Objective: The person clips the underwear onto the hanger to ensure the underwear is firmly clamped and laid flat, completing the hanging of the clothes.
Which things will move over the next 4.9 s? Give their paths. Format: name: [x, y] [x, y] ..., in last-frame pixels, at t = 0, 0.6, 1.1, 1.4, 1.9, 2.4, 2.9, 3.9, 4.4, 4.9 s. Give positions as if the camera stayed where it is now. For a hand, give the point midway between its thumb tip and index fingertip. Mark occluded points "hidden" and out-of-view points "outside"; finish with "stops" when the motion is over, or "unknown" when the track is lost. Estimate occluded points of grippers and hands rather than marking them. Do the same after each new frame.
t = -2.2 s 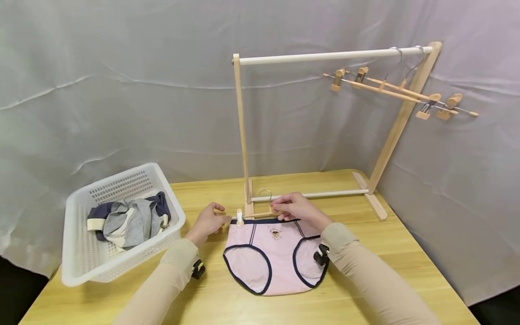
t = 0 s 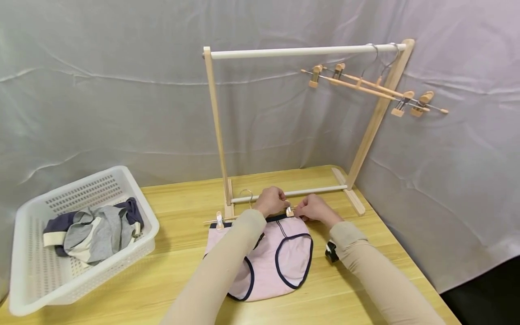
left hand: [289, 203] [286, 196] [287, 194] [289, 196] [291, 196] [290, 195] [291, 197] [290, 203] [287, 202] [273, 193]
right hand: [298, 215] [297, 211] [296, 212] [297, 212] [298, 212] [298, 211] [298, 208] [298, 208] [296, 206] [287, 204]

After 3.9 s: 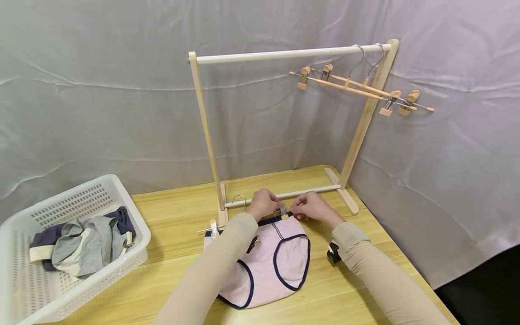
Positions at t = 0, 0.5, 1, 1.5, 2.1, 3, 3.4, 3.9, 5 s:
pink underwear with navy trim: [263, 261] [263, 261] [260, 260] [259, 261] [258, 261] [255, 267] [255, 270] [258, 267] [282, 235]
wooden clip hanger: [247, 219] [247, 220] [250, 219] [247, 219] [247, 219] [249, 221] [249, 224] [252, 220] [280, 189]
left hand: [284, 206] [280, 205] [266, 196] [244, 191] [220, 190] [219, 174] stops
right hand: [292, 210] [290, 208] [280, 206] [267, 213] [264, 216] [268, 221] [268, 223] [272, 219] [301, 194]

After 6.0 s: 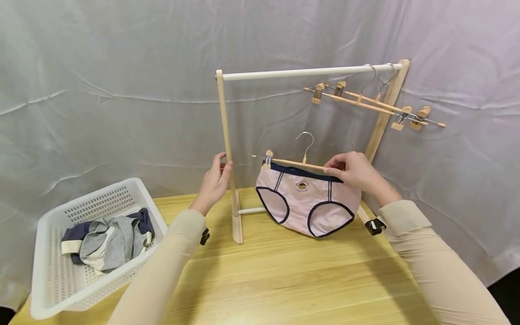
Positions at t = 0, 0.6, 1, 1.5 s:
pink underwear with navy trim: [304, 200] [299, 185] [297, 173] [296, 167]
wooden clip hanger: [305, 164] [302, 146] [301, 134] [300, 123]
right hand: [326, 170] [325, 154] [323, 142] [324, 132]

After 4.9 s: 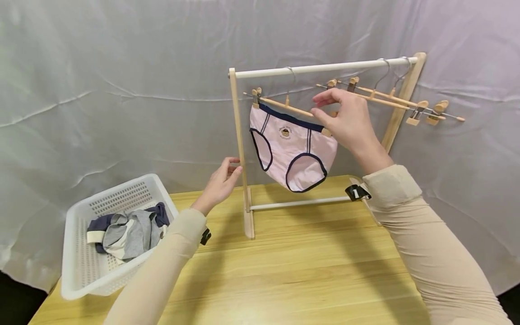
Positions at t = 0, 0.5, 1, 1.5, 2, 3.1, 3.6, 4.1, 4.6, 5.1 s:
gray underwear with cream waistband: [132, 233] [132, 233] [132, 233] [132, 233] [132, 233] [151, 220] [153, 222] [156, 224] [149, 218] [148, 210]
left hand: [243, 163] [230, 172] [208, 175] [178, 184] [153, 205] [154, 233] unknown
right hand: [316, 105] [309, 110] [273, 139] [245, 175] [219, 211] [206, 238] [210, 241] [217, 244] [221, 239] [223, 232]

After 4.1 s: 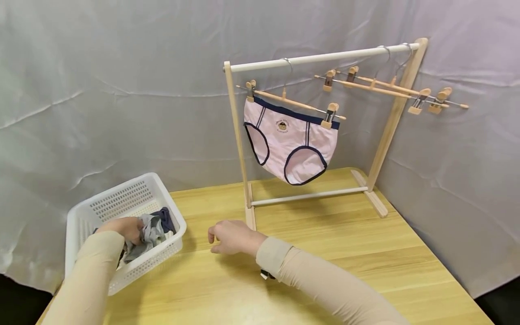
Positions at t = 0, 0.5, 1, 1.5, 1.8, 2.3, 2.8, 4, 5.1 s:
gray underwear with cream waistband: [146, 234] [138, 228] [136, 218] [140, 209] [141, 206] [154, 194] [177, 188] [241, 222] [248, 232]
left hand: [143, 239] [137, 225] [132, 213] [132, 203] [137, 199] [150, 190] [174, 181] [237, 218] [230, 239]
right hand: [214, 249] [218, 243] [220, 236] [223, 233] [224, 231] [227, 224] [230, 209] [270, 212] [289, 233]

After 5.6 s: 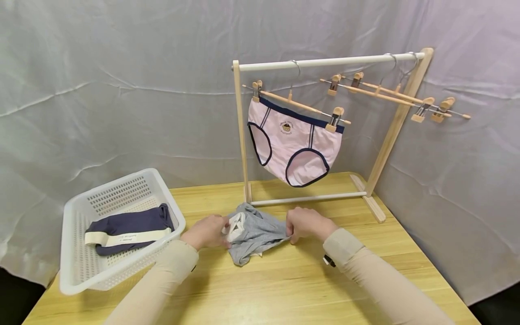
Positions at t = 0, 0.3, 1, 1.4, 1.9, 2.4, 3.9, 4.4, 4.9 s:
gray underwear with cream waistband: [254, 233] [255, 236] [255, 244] [258, 246] [260, 246] stops
left hand: [230, 238] [231, 237] [241, 233] [238, 229] [246, 253] [242, 259] [231, 235] [231, 231] [222, 230]
right hand: [293, 242] [295, 250] [286, 264] [260, 228] [254, 227] [270, 228] [300, 250] [278, 222] [290, 221]

